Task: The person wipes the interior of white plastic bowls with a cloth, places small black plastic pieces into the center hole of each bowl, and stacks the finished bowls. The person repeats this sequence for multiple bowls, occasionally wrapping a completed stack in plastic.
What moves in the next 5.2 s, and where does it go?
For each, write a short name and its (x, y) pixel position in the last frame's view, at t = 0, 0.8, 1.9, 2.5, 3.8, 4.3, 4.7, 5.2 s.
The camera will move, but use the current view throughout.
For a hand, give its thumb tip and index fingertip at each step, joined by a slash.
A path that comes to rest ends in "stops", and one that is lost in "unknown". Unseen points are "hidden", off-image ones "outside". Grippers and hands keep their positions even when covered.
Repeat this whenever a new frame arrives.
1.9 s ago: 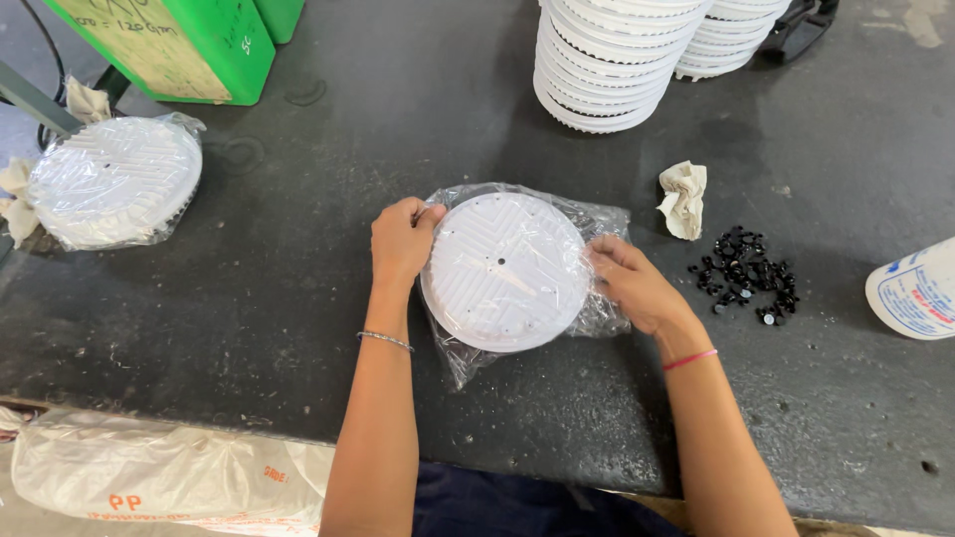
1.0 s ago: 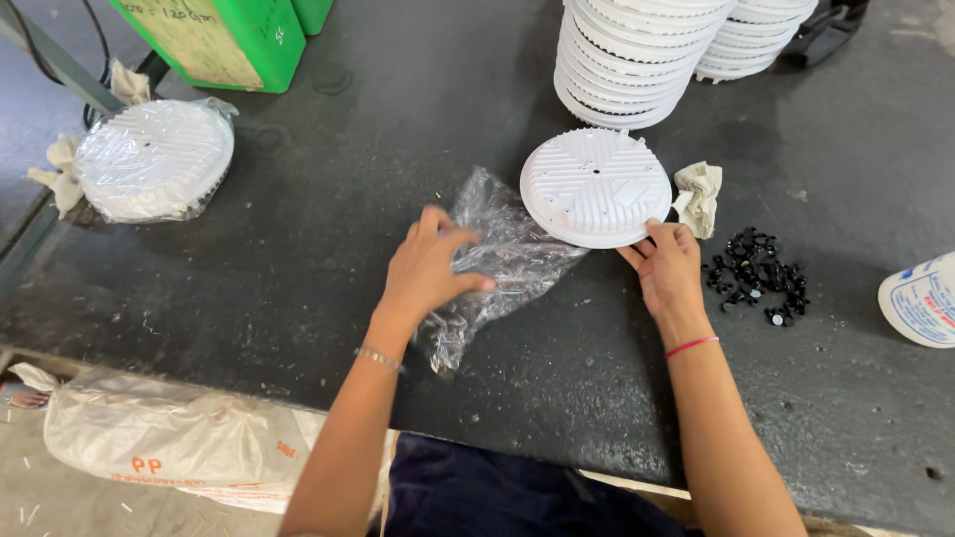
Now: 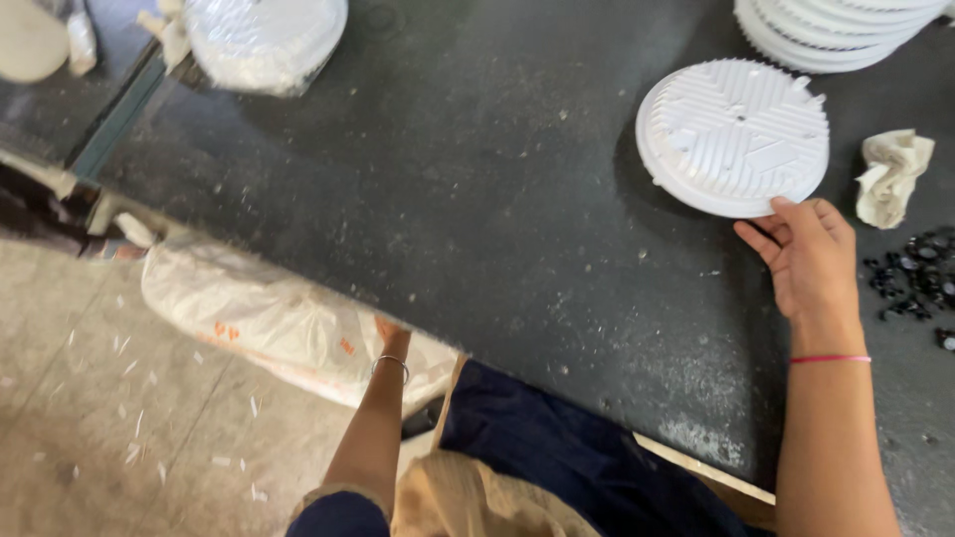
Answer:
white ribbed plastic bowl: (733, 137) (704, 141) (699, 119) (700, 119) (692, 127) stops
left hand: (409, 303)/(413, 297) (442, 293)/(440, 290) (637, 434)/(626, 419) (617, 413)/(615, 410) (642, 403)/(649, 363) (639, 451)/(667, 420) (681, 411)/(692, 384) (636, 440)/(655, 423)
right hand: (782, 202)/(780, 212) (749, 210)/(749, 229) (743, 172)/(735, 194) (747, 170)/(738, 196) (733, 175)/(725, 201) (737, 179)/(726, 206) (732, 181)/(721, 207) (742, 179)/(731, 204)

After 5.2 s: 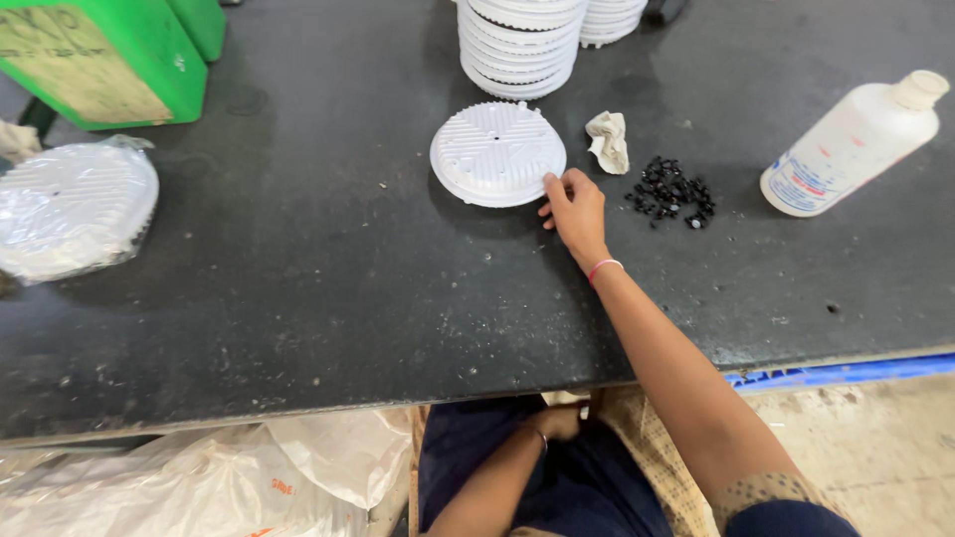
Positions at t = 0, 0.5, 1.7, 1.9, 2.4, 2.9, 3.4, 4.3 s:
white ribbed plastic bowl: (497, 154) (497, 151) (502, 161) (493, 165) (539, 181) (620, 154) (708, 91) (698, 95)
white ribbed plastic bowl: hidden hidden hidden hidden (476, 144) (499, 172) (495, 188) (496, 195)
left hand: (597, 417)/(603, 394) (616, 341)/(607, 315) (488, 167)/(491, 164) (411, 127)/(409, 125) (448, 142)/(454, 145) (436, 169)/(419, 166) (436, 186)/(430, 152) (437, 190)/(435, 153)
right hand: (548, 175)/(553, 195) (548, 172)/(552, 194) (547, 189)/(549, 205) (583, 167)/(576, 186) (597, 164)/(577, 172) (685, 136)/(665, 132) (776, 114)/(753, 93) (768, 111)/(739, 93)

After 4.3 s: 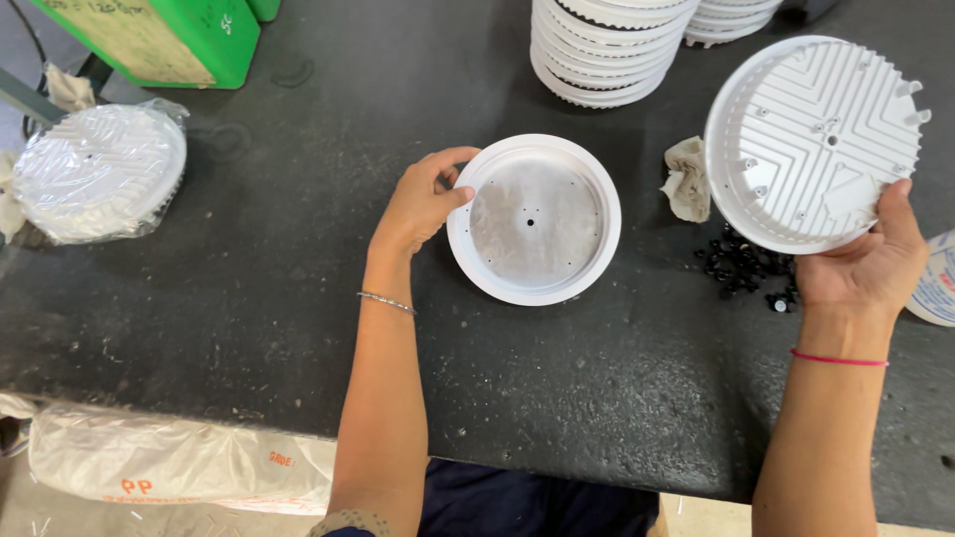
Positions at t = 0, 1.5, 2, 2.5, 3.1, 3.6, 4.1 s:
white ribbed plastic bowl: (813, 145) (554, 245) stops
white ribbed plastic bowl: (533, 219) (379, 168) stops
crumpled off-white cloth: (686, 179) (686, 179) (686, 179) (681, 176) outside outside outside
white plastic bottle with printed label: (936, 279) (936, 279) (936, 279) (936, 279) (936, 279) outside outside
left hand: (473, 198)/(478, 157) (479, 154)/(486, 178) (466, 159)/(468, 155) (465, 155)/(464, 150) (448, 144)/(453, 142) (440, 136)/(445, 136) (452, 132)/(458, 131)
right hand: (909, 180)/(874, 146) (570, 290)/(571, 257) (709, 191)/(726, 157) (665, 168)/(662, 138) outside outside outside

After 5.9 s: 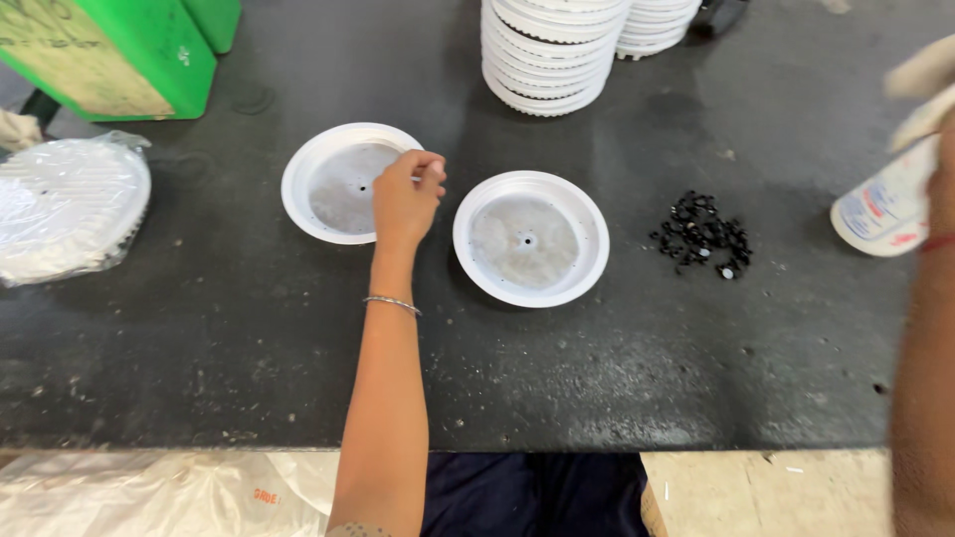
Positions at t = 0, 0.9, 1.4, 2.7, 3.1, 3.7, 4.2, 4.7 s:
white ribbed plastic bowl: (530, 239) (530, 239) (530, 239) (550, 252) (553, 254) (556, 252) (559, 245) (551, 252)
crumpled off-white cloth: (924, 87) (642, 196) (654, 198) (485, 193) (506, 188) (486, 197) (466, 268) (509, 332)
left hand: (437, 162)/(441, 160) (533, 211)/(533, 206) (528, 220)/(528, 213) (607, 279)/(578, 258) (621, 290)/(580, 264) (611, 281)/(583, 259) (629, 333)/(591, 303) (490, 228)/(488, 237)
right hand: outside/(906, 59) (674, 191)/(639, 178) (664, 195)/(655, 169) (506, 203)/(487, 195) (513, 198)/(498, 187) (508, 201)/(490, 193) (500, 273)/(474, 275) (551, 343)/(523, 339)

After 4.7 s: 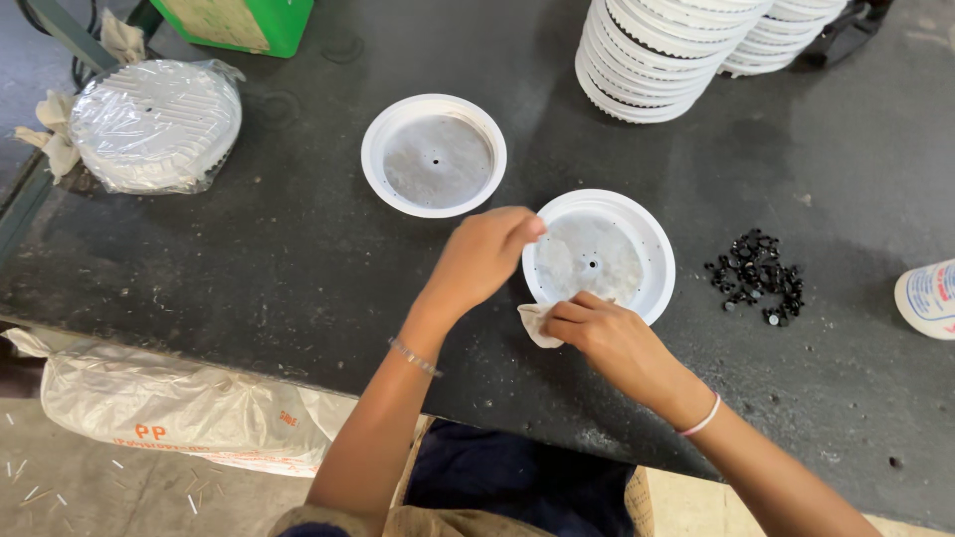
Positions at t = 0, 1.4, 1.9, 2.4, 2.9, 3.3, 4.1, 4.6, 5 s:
white ribbed plastic bowl: (597, 260) (582, 257) (591, 264) (595, 265) (589, 264) (586, 261) (581, 262) (575, 266) (633, 199)
crumpled off-white cloth: (539, 324) (590, 326) (647, 212) (536, 193) (592, 185) (671, 321) (850, 247) (854, 262) (854, 262)
left hand: (544, 224)/(538, 231) (564, 283)/(568, 287) (635, 320)/(605, 296) (643, 323)/(607, 299) (636, 322)/(603, 292) (632, 318)/(601, 292) (511, 177)/(516, 188) (517, 189)/(517, 184) (500, 143)/(537, 118)
right hand: (576, 342)/(550, 332) (607, 357)/(592, 334) (659, 220)/(651, 207) (547, 214)/(533, 202) (603, 191)/(595, 181) (670, 293)/(678, 282) (844, 264)/(868, 243) (678, 242)/(663, 233) (821, 201)/(778, 161)

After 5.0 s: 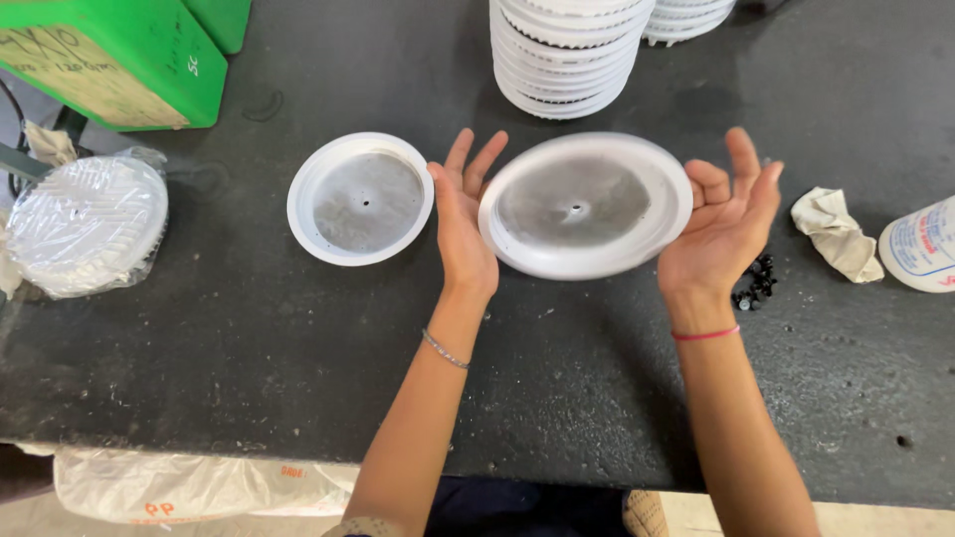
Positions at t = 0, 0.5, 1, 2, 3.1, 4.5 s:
white ribbed plastic bowl: (583, 206) (569, 266) (530, 271) (539, 257) (563, 258) (565, 257)
small black plastic plug: hidden hidden hidden hidden (655, 205) (572, 248)
left hand: (429, 179)/(471, 140) (428, 187)/(467, 163) (463, 180)/(495, 177) (481, 164)/(516, 166) (502, 164)/(537, 165) (506, 161)/(539, 163)
right hand: (779, 176)/(729, 139) (681, 177)/(663, 149) (605, 203)/(613, 181) (703, 227)/(721, 204) (658, 211)/(659, 188) (582, 254)/(577, 238)

